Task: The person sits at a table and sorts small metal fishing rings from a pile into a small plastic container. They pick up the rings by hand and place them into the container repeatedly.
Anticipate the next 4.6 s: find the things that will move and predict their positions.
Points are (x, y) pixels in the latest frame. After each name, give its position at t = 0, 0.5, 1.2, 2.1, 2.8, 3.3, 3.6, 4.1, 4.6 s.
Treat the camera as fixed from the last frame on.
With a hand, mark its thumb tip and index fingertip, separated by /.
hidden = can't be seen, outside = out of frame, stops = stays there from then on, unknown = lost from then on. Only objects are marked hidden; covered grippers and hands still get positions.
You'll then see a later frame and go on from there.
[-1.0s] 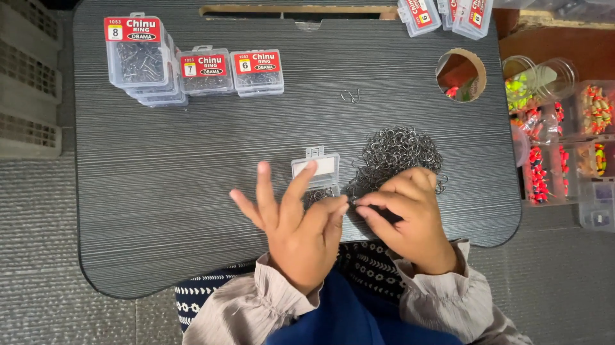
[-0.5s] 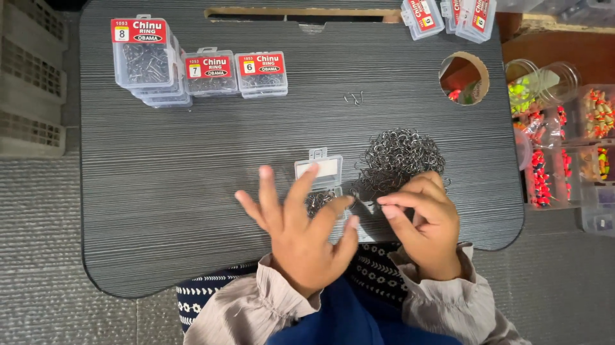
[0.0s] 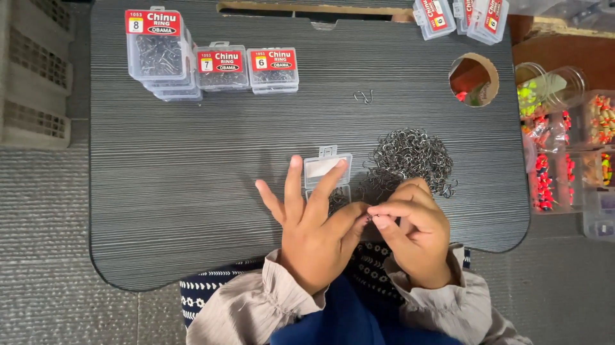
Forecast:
small metal fishing hook: (369, 217) (350, 201) (350, 205) (347, 209) (354, 205) (339, 201) (334, 201) hidden hidden
left hand: (371, 211)/(362, 211) (342, 202)/(348, 199) (343, 207)/(349, 209) (331, 209)/(338, 228) (345, 205)/(345, 214) (331, 203)/(338, 203) (323, 204)/(335, 198) (341, 201)/(341, 207) (328, 207)/(338, 208)
right hand: (376, 214)/(370, 210) (360, 204)/(359, 200) (350, 204)/(356, 201) (365, 201)/(354, 207) (366, 210)/(365, 193) (366, 204)/(366, 200) (364, 208)/(359, 195) (431, 180)/(426, 171) (425, 181)/(420, 175)

